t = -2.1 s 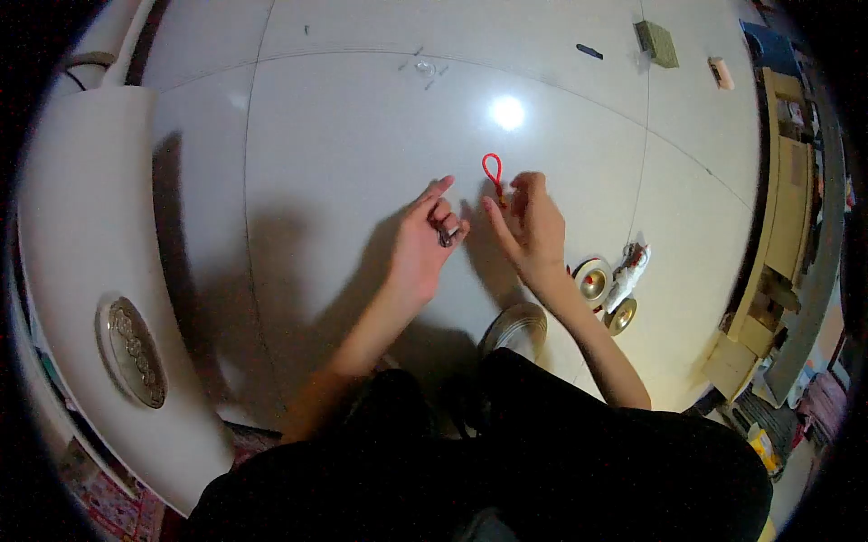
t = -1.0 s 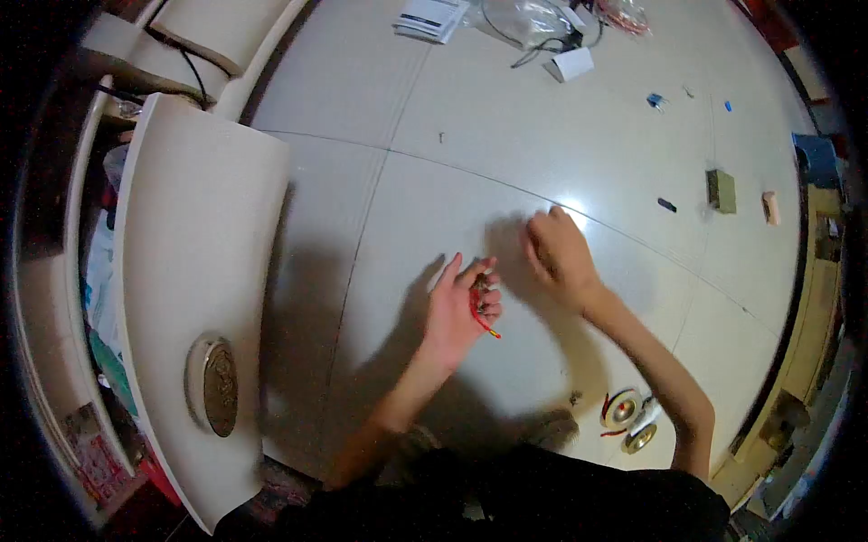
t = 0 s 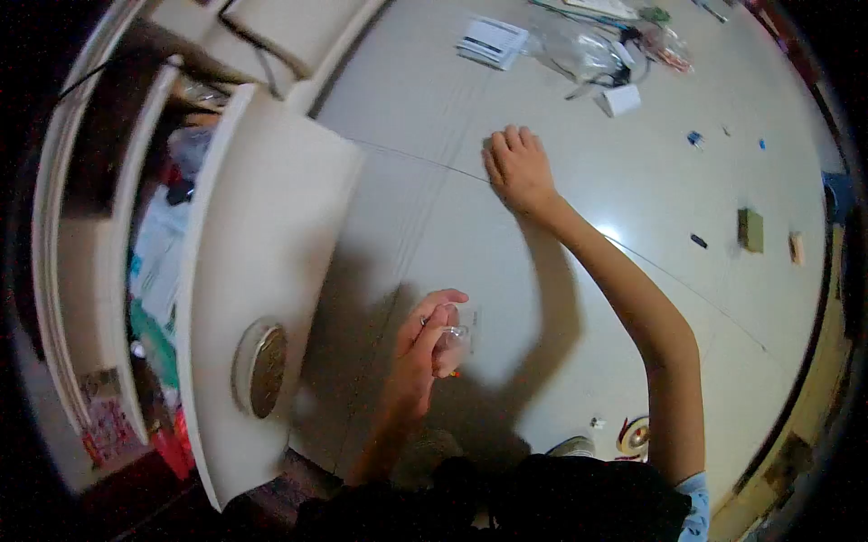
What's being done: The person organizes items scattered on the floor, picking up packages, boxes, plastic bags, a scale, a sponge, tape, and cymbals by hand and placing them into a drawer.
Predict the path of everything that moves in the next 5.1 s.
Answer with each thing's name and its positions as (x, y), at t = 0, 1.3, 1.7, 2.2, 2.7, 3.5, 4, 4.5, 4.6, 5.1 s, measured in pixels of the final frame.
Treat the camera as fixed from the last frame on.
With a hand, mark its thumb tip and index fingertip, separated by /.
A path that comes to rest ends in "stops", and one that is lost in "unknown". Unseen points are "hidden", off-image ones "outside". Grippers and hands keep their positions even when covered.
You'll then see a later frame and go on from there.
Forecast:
small flat black stick: (698, 241) (698, 241) (698, 241) (686, 256) (587, 385) (553, 398) (553, 400) (540, 391) (537, 389) (523, 378)
green patterned box: (750, 229) (750, 229) (750, 229) (750, 229) (750, 229) (752, 229) (731, 258) (690, 329) (646, 329) (562, 402)
left hand: (442, 307)/(461, 299) (121, 326)/(116, 279) (540, 406)/(552, 386) (576, 403)/(570, 396) (606, 382)/(610, 370) (572, 405)/(577, 399) (575, 412)/(581, 398) (574, 410)/(584, 401) (590, 394)/(593, 383) (560, 422)/(549, 394)
right hand: (487, 158)/(499, 144) (693, 352)/(694, 353) (700, 286)/(718, 268) (696, 270)/(696, 271) (609, 409)/(613, 399) (740, 240)/(763, 226) (723, 275)/(751, 255) (712, 345)/(694, 328) (670, 348)/(651, 330) (600, 400)/(554, 394)

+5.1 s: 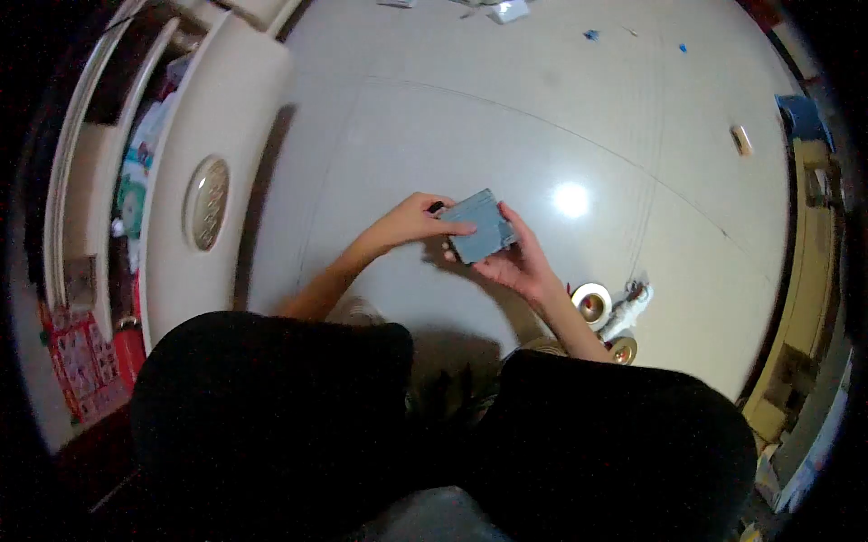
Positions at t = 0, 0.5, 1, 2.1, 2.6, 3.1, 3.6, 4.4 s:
small flat black stick: (435, 207) (196, 84) (95, 198) (130, 250) hidden hidden hidden hidden
green patterned box: (477, 226) (211, 60) (80, 169) (173, 115) (123, 130) hidden hidden hidden
brass cymbal with red ribbon: (621, 352) (621, 352) (621, 352) (621, 352) (621, 352) (621, 352) (614, 360) (595, 338)
left hand: (471, 232)/(464, 221) (230, 64)/(255, 50) (102, 186)/(105, 175) (129, 237)/(125, 225) (116, 253)/(109, 236) (395, 118)/(411, 118) (566, 300)/(589, 270) (580, 300)/(580, 294)
right hand: (505, 203)/(465, 214) (214, 16)/(281, 42) (107, 151)/(86, 141) (166, 100)/(164, 81) (177, 41)/(180, 32) (633, 291)/(638, 288) (597, 358)/(625, 348) (607, 333)/(606, 327)

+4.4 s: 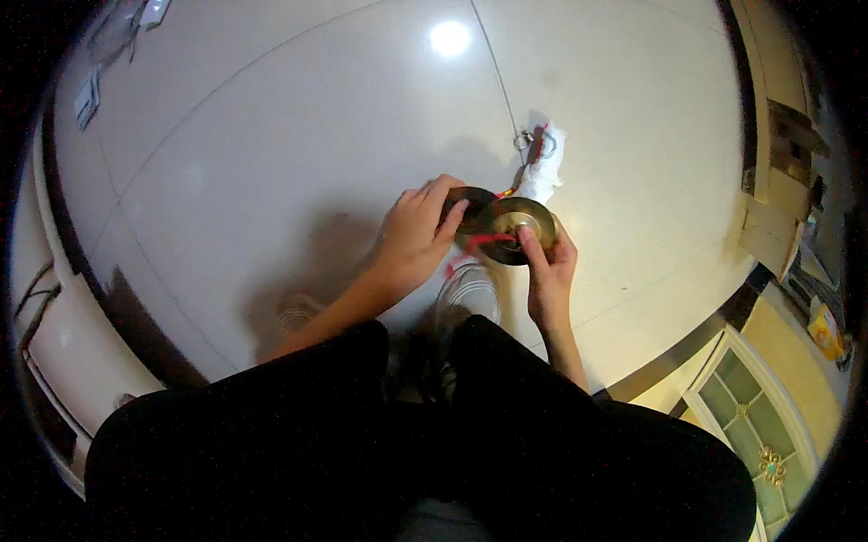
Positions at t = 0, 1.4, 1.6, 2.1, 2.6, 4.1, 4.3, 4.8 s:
brass cymbal with red ribbon: (469, 211) hidden (369, 268) hidden hidden hidden hidden hidden
brass cymbal with red ribbon: (517, 230) (408, 232) (349, 232) (276, 244) (281, 265) (294, 303) (258, 312) (83, 474)
white and red packet: (542, 164) (542, 164) (538, 160) (486, 210) (502, 184) (459, 201) (396, 202) hidden
red cord loop: (503, 195) (503, 195) (503, 195) (457, 212) (479, 181) hidden hidden hidden
left hand: (463, 207)/(461, 196) (385, 221)/(390, 206) (322, 220)/(343, 206) (250, 245)/(272, 222) (254, 252)/(276, 235) (285, 263)/(281, 246) (236, 271)/(238, 258) unknown
right hand: (522, 229)/(520, 213) (538, 191)/(575, 184) (526, 179)/(559, 154) (496, 215)/(483, 185) (508, 194)/(493, 166) (442, 219)/(434, 191) (386, 210)/(379, 187) (333, 205)/(312, 193)

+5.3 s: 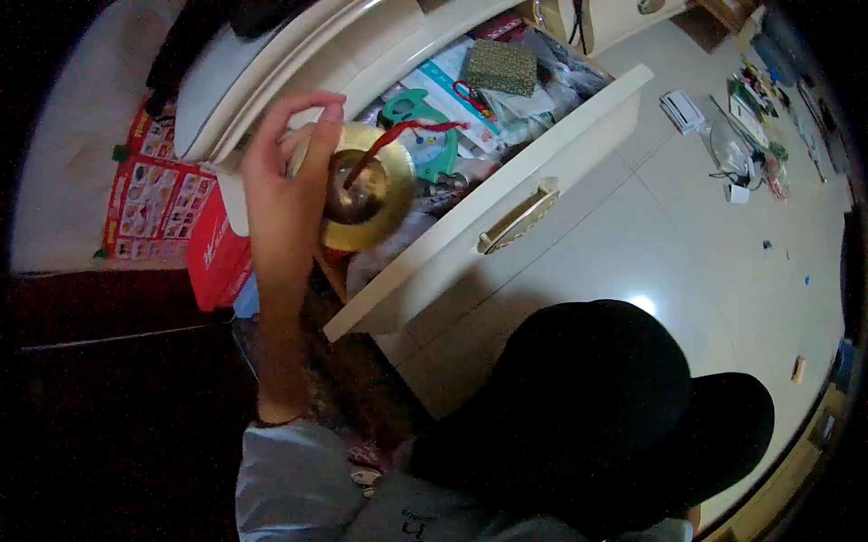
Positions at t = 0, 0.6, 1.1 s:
brass cymbal with red ribbon: (355, 187) (387, 218) (393, 219)
white and red packet: hidden (448, 102) (489, 138)
left hand: (333, 113)/(337, 105) (362, 186)/(357, 183) (400, 246)/(378, 196)
right hand: (651, 366)/(659, 354) (469, 123)/(432, 86) (513, 174)/(476, 122)

